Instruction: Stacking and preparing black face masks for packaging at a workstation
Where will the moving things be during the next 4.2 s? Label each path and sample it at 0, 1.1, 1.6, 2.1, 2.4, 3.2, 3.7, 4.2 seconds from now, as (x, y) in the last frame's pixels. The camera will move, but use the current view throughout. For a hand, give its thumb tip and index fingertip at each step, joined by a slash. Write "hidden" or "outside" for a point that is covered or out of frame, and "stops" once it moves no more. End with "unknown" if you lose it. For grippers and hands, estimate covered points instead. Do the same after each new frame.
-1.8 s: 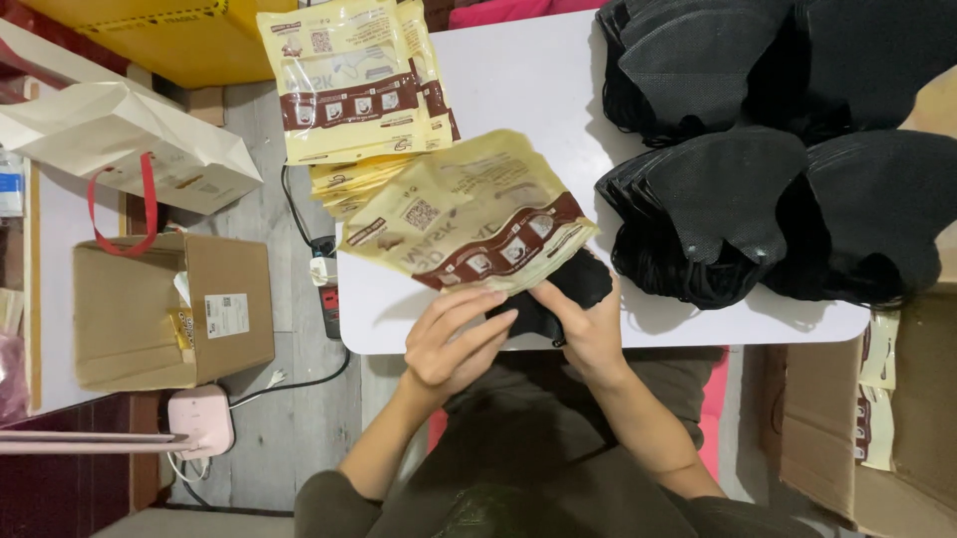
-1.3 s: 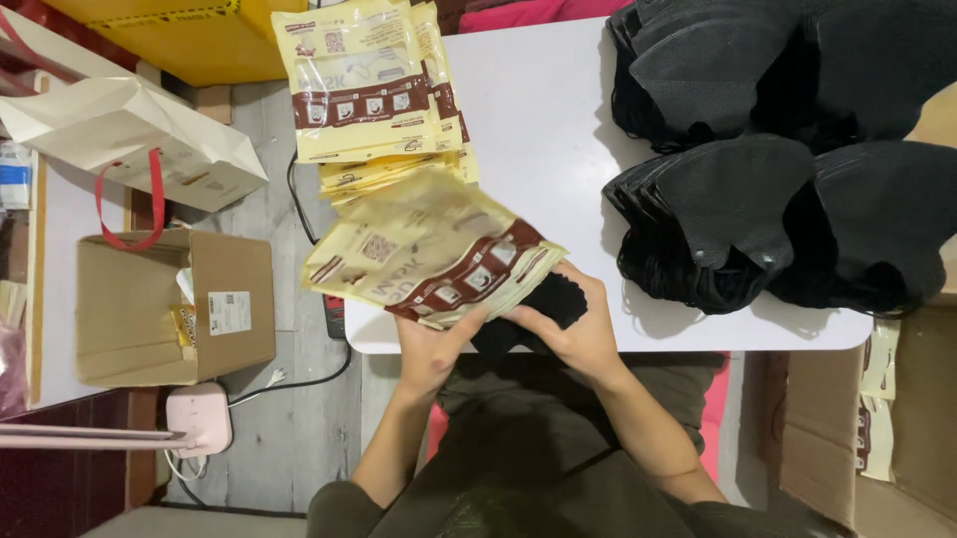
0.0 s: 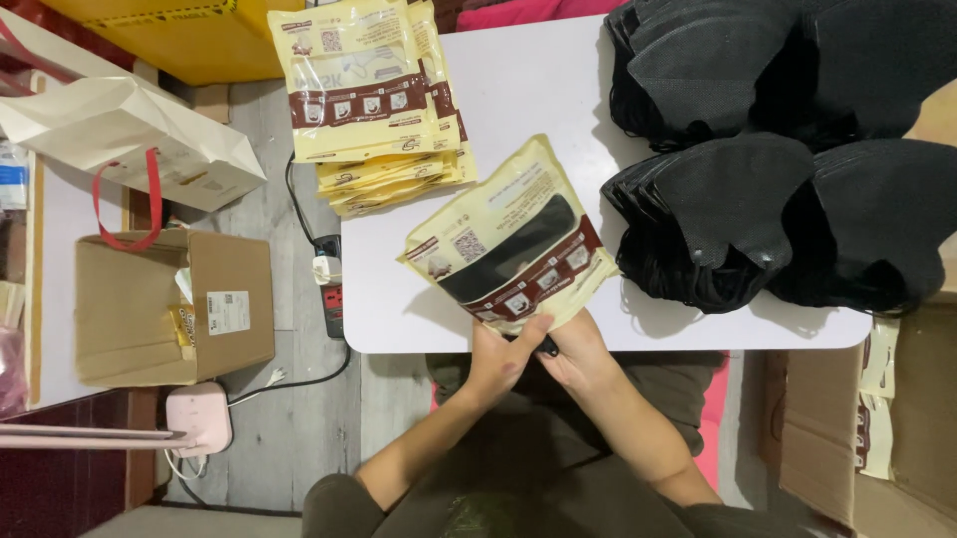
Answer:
yellow and brown mask pouch: (511, 244) (396, 229) (453, 279) (500, 307) (497, 291) (494, 288) (495, 284) (513, 318)
bundle of black masks: (511, 257) (392, 231) (511, 317) (509, 308) (509, 295) (551, 301) (536, 298) (514, 315)
left hand: (550, 321)/(523, 277) (433, 271)/(458, 230) (473, 328)/(538, 259) (601, 396)/(591, 352) (545, 339)/(524, 315) (561, 322)/(547, 292) (547, 323)/(526, 289) (492, 341)/(487, 327)
right hand: (505, 293)/(511, 269) (564, 340)/(552, 285) (553, 325)/(547, 311) (583, 298)/(570, 297) (587, 289)/(570, 285) (571, 297)/(558, 291) (559, 302)/(563, 280) (602, 304)/(593, 305)

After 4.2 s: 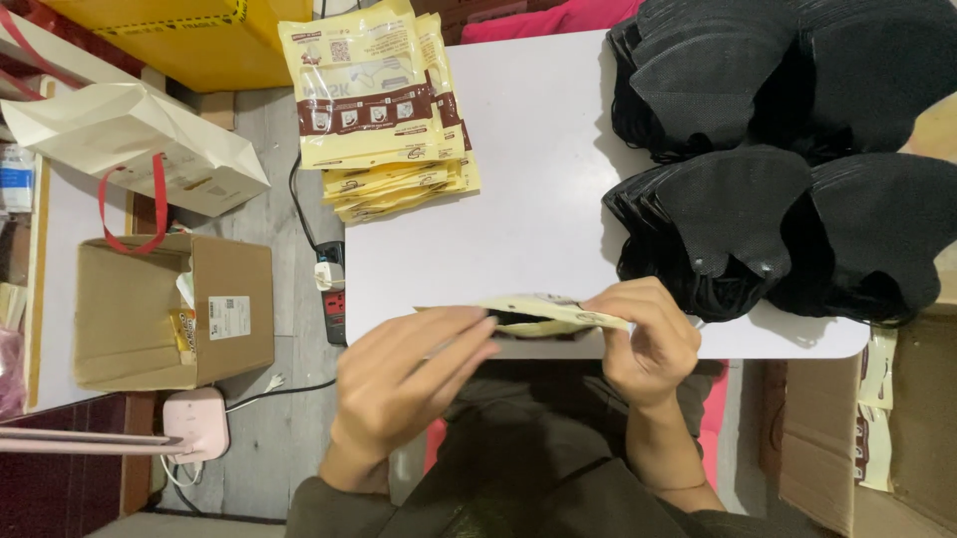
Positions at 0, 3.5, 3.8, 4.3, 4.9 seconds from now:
yellow and brown mask pouch: (523, 315) hidden (880, 463) stops
black folded face mask: (733, 209) (733, 209) (733, 209) (733, 209) (719, 223)
left hand: (497, 343)/(492, 329) (551, 249)/(568, 273) (567, 195)/(552, 237) (552, 174)/(563, 209) (545, 172)/(572, 191)

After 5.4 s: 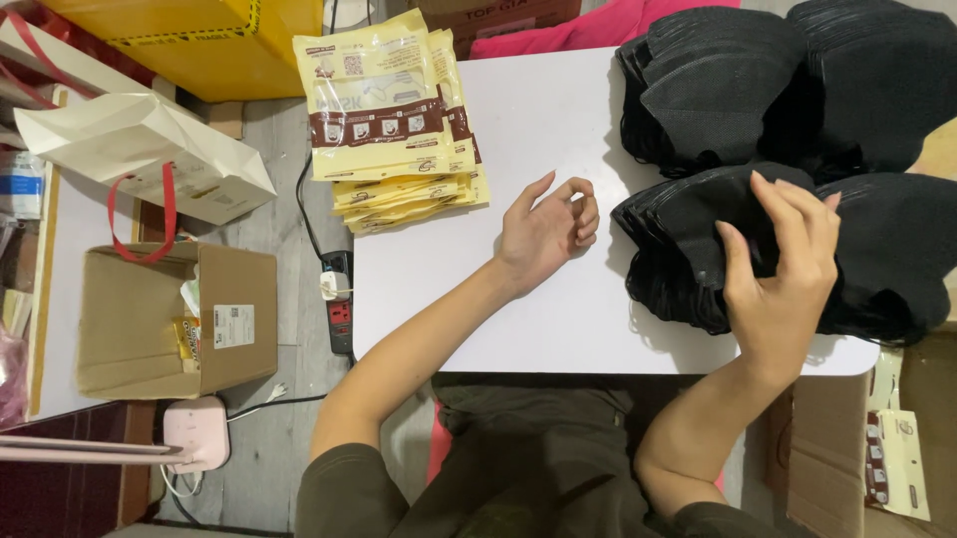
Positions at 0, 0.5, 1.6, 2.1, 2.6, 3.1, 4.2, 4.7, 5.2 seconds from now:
black folded face mask: (734, 224) (754, 219) (590, 313) (596, 264) (585, 266) (566, 258) (557, 218) stops
left hand: (556, 176)/(585, 198) (558, 178)/(587, 202) (529, 173)/(588, 218) (496, 167)/(628, 230) (572, 240)/(626, 219) (554, 248)/(598, 230) (544, 224)/(566, 165) (545, 227)/(560, 162) (546, 225)/(557, 154)
right hand: (729, 219)/(754, 181) (759, 227)/(779, 220) (650, 303)/(652, 287) (647, 266)/(668, 281) (635, 269)/(662, 275) (629, 260)/(647, 268) (796, 252)/(790, 257) (734, 241)/(749, 226) (731, 241)/(761, 195)

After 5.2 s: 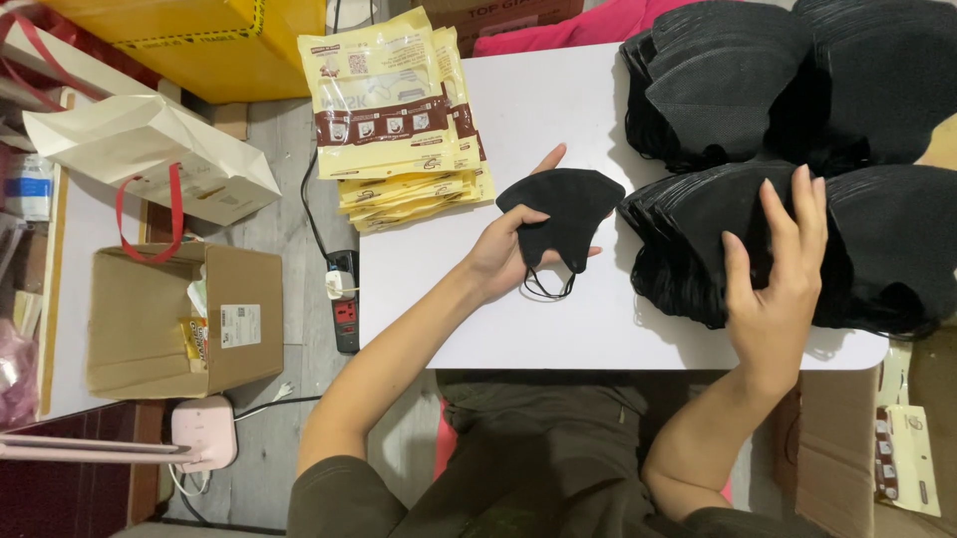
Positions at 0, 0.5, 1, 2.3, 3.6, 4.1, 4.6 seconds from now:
left hand: (550, 219)/(560, 149) (549, 223)/(569, 158) (550, 223)/(579, 163) (549, 224)/(583, 169) (553, 221)/(586, 174) stops
right hand: (737, 233)/(767, 186) (736, 230)/(763, 186) (737, 229)/(763, 188) (756, 251)/(762, 265) (788, 256)/(830, 251) (781, 259)/(807, 256) (805, 259)/(805, 267)

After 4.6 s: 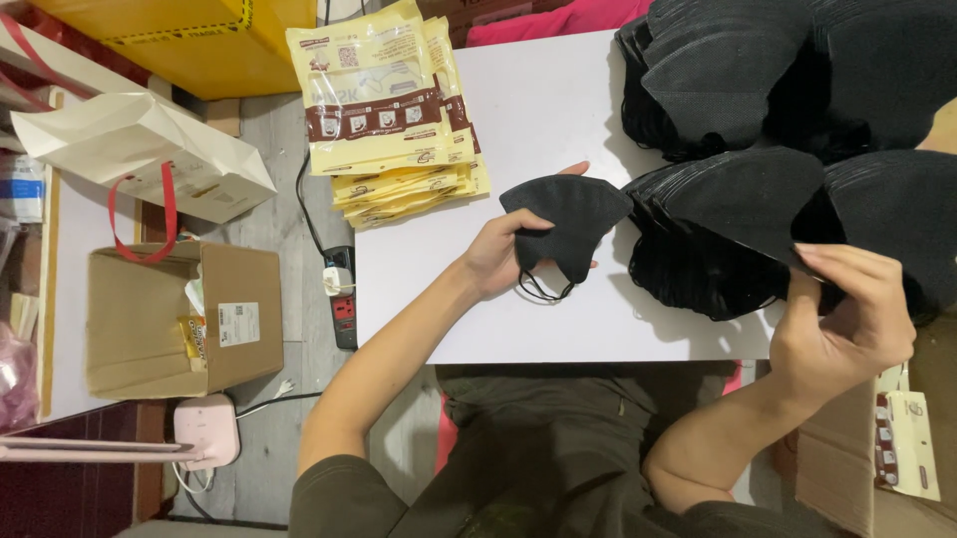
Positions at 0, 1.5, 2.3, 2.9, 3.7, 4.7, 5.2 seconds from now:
black folded face mask: (568, 220) (565, 213) (563, 213) (553, 211) (569, 200) (564, 235) (560, 227)
black folded face mask: (754, 203) (792, 315) (626, 335) (552, 292) (551, 247) (564, 240) (559, 232)
left hand: (551, 223)/(582, 167) (551, 196)/(577, 154) (545, 189)/(572, 154) (515, 178)/(563, 151) (474, 171)/(576, 174) (548, 217)/(580, 183) (541, 207)/(574, 168)
right hand: (806, 247)/(807, 255) (852, 305)/(860, 290) (683, 312)/(680, 318) (609, 286)/(611, 278) (600, 235)/(610, 247) (609, 229)/(641, 232) (574, 242)/(617, 211)

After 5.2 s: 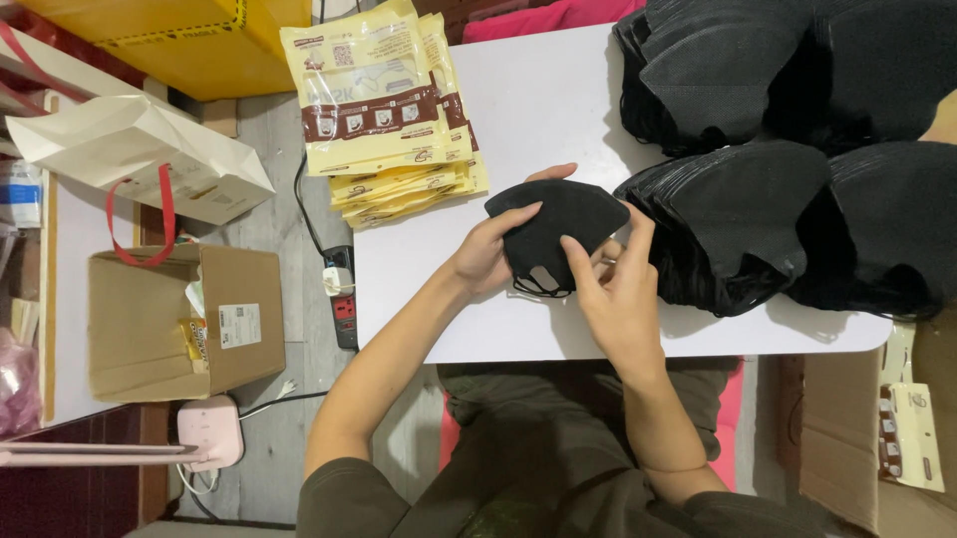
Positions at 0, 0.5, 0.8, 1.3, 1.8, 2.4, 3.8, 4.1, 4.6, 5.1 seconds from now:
left hand: (538, 204)/(571, 164) (532, 196)/(563, 161) (534, 191)/(571, 170) (554, 210)/(580, 176) (562, 207)/(588, 197) (559, 206)/(578, 154) (555, 193)/(579, 161) stops
right hand: (571, 239)/(614, 207) (584, 286)/(604, 251) (586, 249)/(594, 237) (593, 228)/(591, 273) (588, 235)/(587, 280) (676, 291)/(662, 342) (748, 217)/(773, 190) (742, 219)/(775, 187) stops

